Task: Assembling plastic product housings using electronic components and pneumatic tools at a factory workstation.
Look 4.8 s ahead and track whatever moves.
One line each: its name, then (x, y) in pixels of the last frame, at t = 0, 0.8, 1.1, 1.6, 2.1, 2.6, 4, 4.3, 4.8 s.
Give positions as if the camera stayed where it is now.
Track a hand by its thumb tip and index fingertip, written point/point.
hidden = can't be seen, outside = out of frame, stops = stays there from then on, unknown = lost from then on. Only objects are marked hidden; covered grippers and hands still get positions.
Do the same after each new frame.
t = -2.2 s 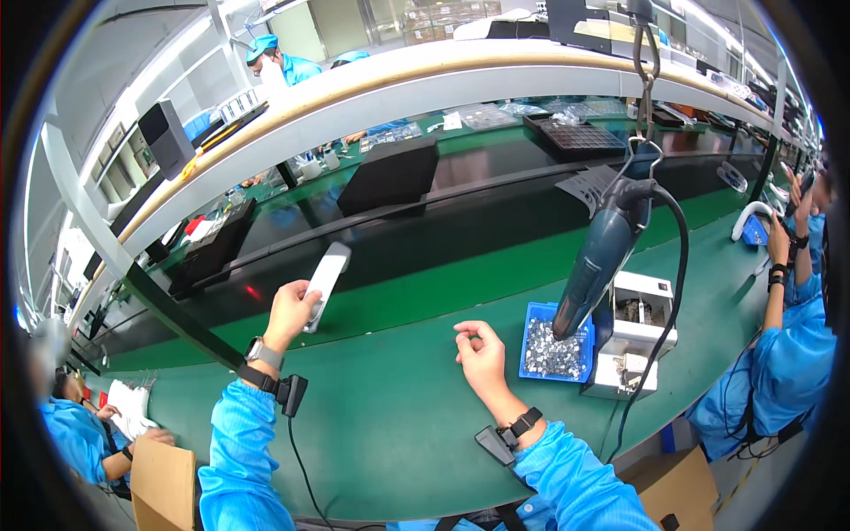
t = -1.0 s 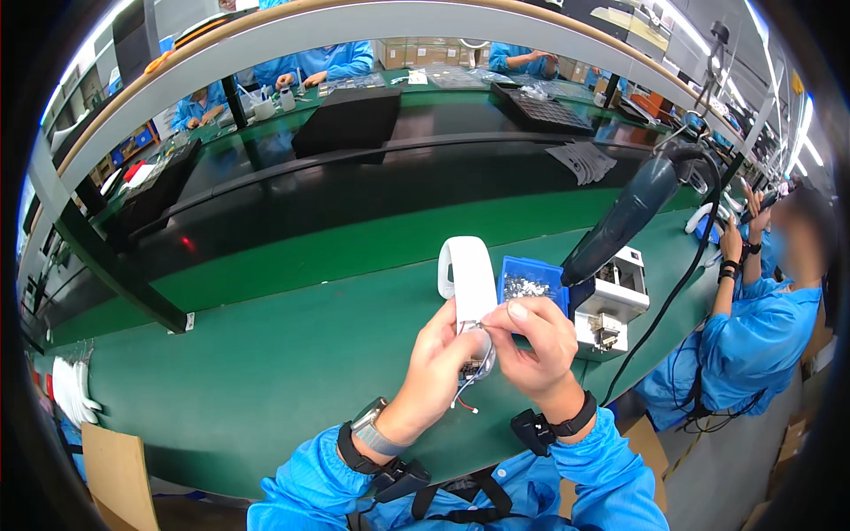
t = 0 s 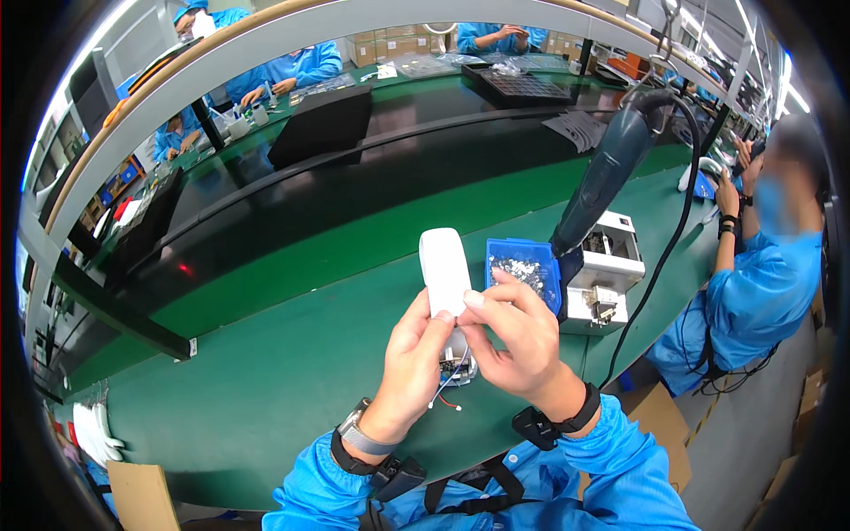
white U-shaped plastic housing: (445, 276) (452, 283) (455, 289) (469, 291) (467, 295) (480, 295) (478, 347) (485, 343) (484, 293)
dark teal power screwdriver: (604, 174) (592, 171) (650, 211) (675, 272) (662, 275) (665, 252) (581, 233) (596, 236) (681, 269)
small metal clip: (454, 320) hidden hidden hidden hidden hidden hidden hidden (482, 330)
left hand: (445, 311)/(455, 281) (452, 311)/(467, 297) (454, 318)/(469, 304) (467, 315)/(486, 305) (468, 322)/(485, 305) (480, 320)/(495, 305) (477, 316)/(495, 302) (480, 317)/(498, 298) (503, 344)/(507, 320)
right hand: (469, 322)/(460, 292) (624, 161)/(602, 117) (653, 177)/(620, 154) (642, 261)/(653, 242) (641, 260)/(649, 247) (734, 246)/(644, 182) (593, 238)/(510, 189) (595, 249)/(515, 201) (724, 276)/(659, 220)

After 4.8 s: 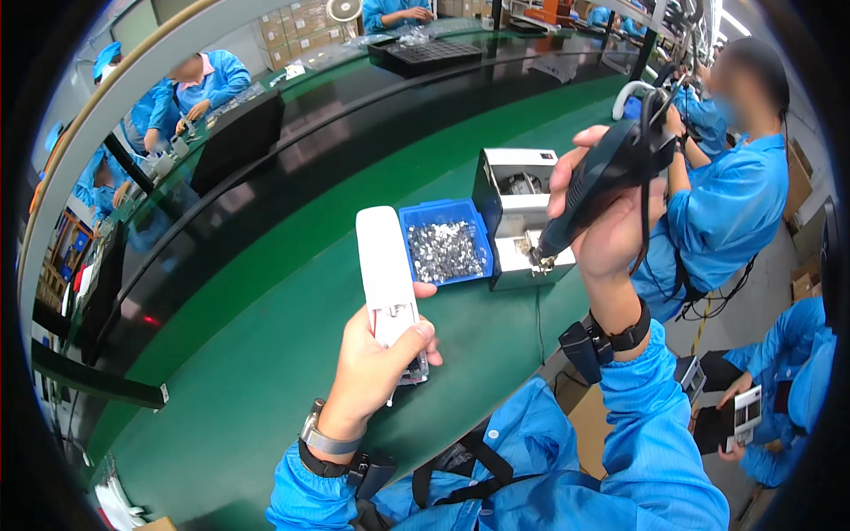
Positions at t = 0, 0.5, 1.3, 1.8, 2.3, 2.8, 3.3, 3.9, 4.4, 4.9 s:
white U-shaped plastic housing: (386, 269) (488, 239) (321, 284) (317, 279) (322, 263) (249, 232) (267, 229) (255, 264) (273, 223) (273, 223)
dark teal power screwdriver: (600, 183) (597, 209) (301, 208) (195, 258) (209, 189) (524, 121) (469, 99) stops
left hand: (420, 321)/(422, 293) (425, 325)/(419, 298) (435, 325)/(432, 303) (442, 323)/(436, 302) (449, 324)/(445, 303) (339, 268)/(329, 254) (284, 241)/(284, 241) (252, 270)/(252, 259) (340, 284)/(346, 263) (338, 302)/(341, 287)
right hand: (671, 183)/(570, 137) (646, 211)/(572, 173) (756, 143)/(448, 24) (694, 150)/(348, 92) (649, 88)/(315, 144) (563, 139)/(531, 95) outside outside outside (325, 286)/(339, 298)

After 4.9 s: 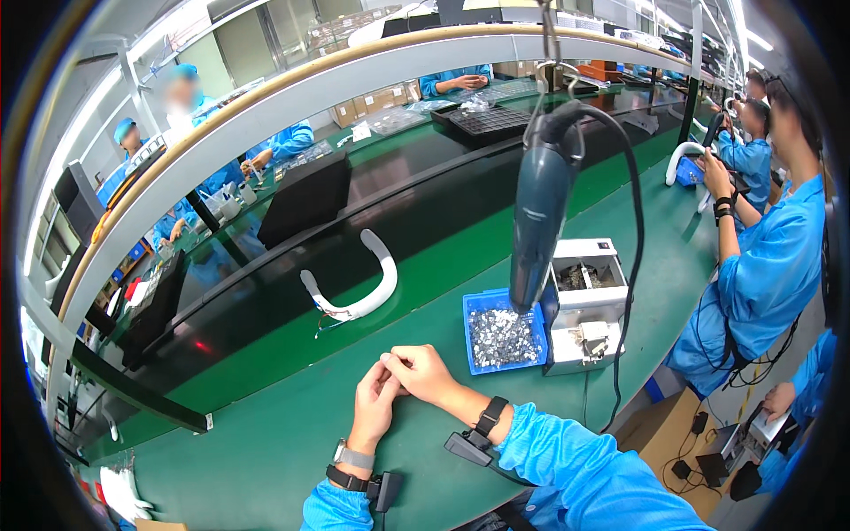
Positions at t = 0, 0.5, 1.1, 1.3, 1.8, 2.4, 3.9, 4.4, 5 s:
black rectangular power bank: (80, 206) (80, 206) (80, 206) (80, 206) (80, 206) (80, 206) hidden hidden (326, 405)
left hand: (394, 374)/(398, 360) (384, 374)/(381, 356) stops
right hand: (383, 359)/(394, 370) (397, 364)/(391, 353) (400, 364)/(392, 349) (399, 367)/(392, 346) (399, 367)/(390, 346) (400, 369)/(391, 348) (378, 363)/(369, 363) (373, 368)/(365, 371) (433, 528)/(426, 420)

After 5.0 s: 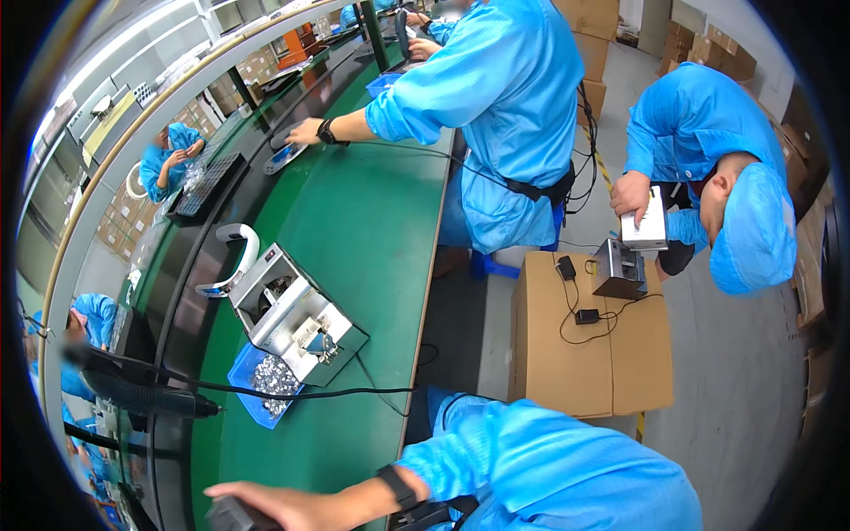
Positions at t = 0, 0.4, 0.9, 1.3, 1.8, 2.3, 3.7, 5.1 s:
black rectangular power bank: (239, 515) (483, 396) (558, 291) (568, 297) (565, 306) (578, 306) (582, 303) (758, 105)
left hand: outside/(255, 516) (316, 460)/(314, 441) (308, 441)/(307, 429) (309, 445)/(306, 428) (311, 446)/(291, 412) (311, 445)/(285, 413) (290, 440)/(293, 418) (303, 440)/(304, 423)
right hand: outside/(213, 496) (496, 354)/(467, 335) (586, 276)/(574, 276) (584, 289)/(576, 291) (580, 288)/(574, 288) (581, 292)/(575, 292) (585, 288)/(575, 291) (431, 356)/(440, 370)

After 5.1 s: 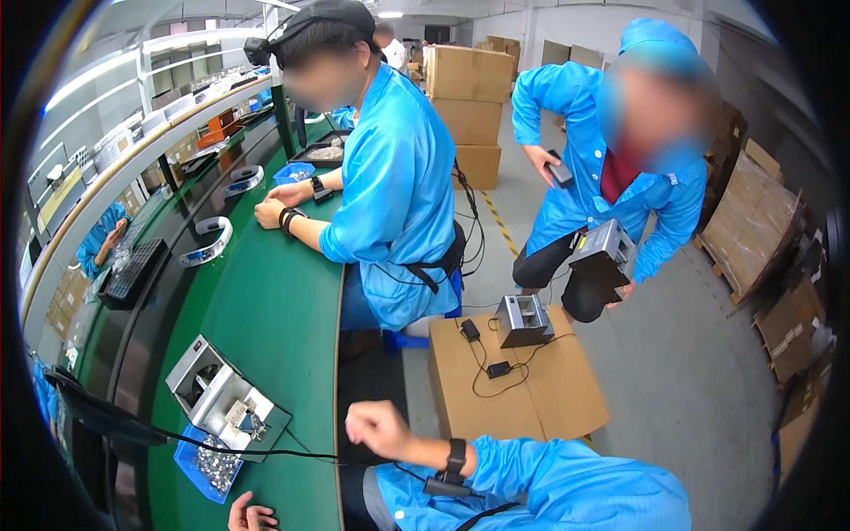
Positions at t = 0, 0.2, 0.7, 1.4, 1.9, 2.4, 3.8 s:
black rectangular power bank: (559, 170) (559, 170) (559, 170) (559, 170) (523, 392) (515, 391) hidden
right hand: (350, 422)/(361, 433) (311, 497)/(324, 494) (288, 515)/(279, 511) (295, 497)/(291, 498) (517, 384)/(529, 375) (512, 397)/(529, 382) outside

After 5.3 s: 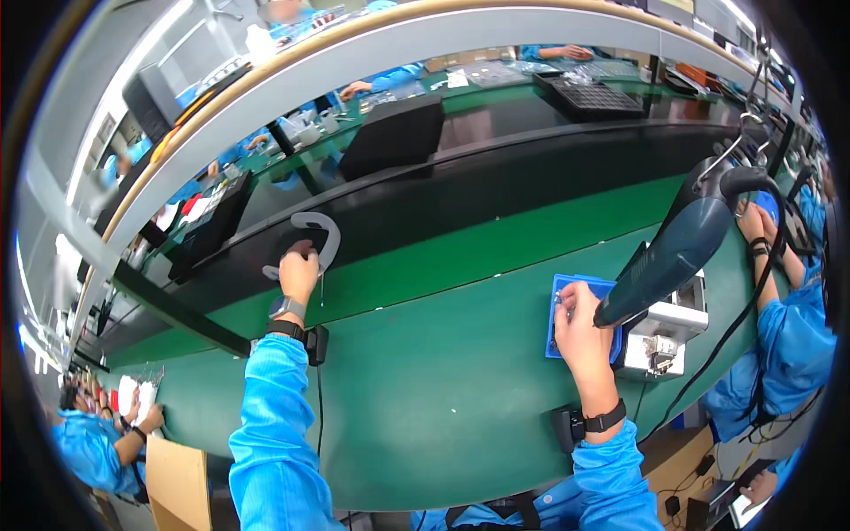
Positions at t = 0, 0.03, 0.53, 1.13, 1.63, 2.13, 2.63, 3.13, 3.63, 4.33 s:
dark teal power screwdriver: (671, 259) (671, 259) (671, 259) (671, 259) (671, 259) (671, 259) (671, 259) (671, 259) (671, 259) (763, 333)
white U-shaped plastic housing: (324, 242) (328, 239) (332, 240) (420, 278) (497, 306) (538, 327) (559, 326) (558, 326) (544, 330) (522, 331)
small metal clip: hidden hidden hidden hidden hidden (578, 389) (537, 385) (558, 383) hidden hidden
left hand: (310, 249)/(308, 243) (316, 249)/(312, 242) (329, 256)/(321, 256) (397, 286)/(420, 288) (498, 319)/(519, 313) (552, 380)/(558, 345) (541, 388)/(555, 339) (548, 383)/(567, 344) (543, 377)/(561, 353) (533, 378)/(549, 365)
right hand: (565, 307)/(569, 300) (569, 309)/(574, 301) (561, 315)/(566, 316) (573, 298)/(574, 296) (581, 295)/(586, 295) (573, 395)/(586, 387) (549, 390)/(556, 381) (563, 389)/(566, 384) (633, 381)/(683, 327) (743, 318)/(748, 297)

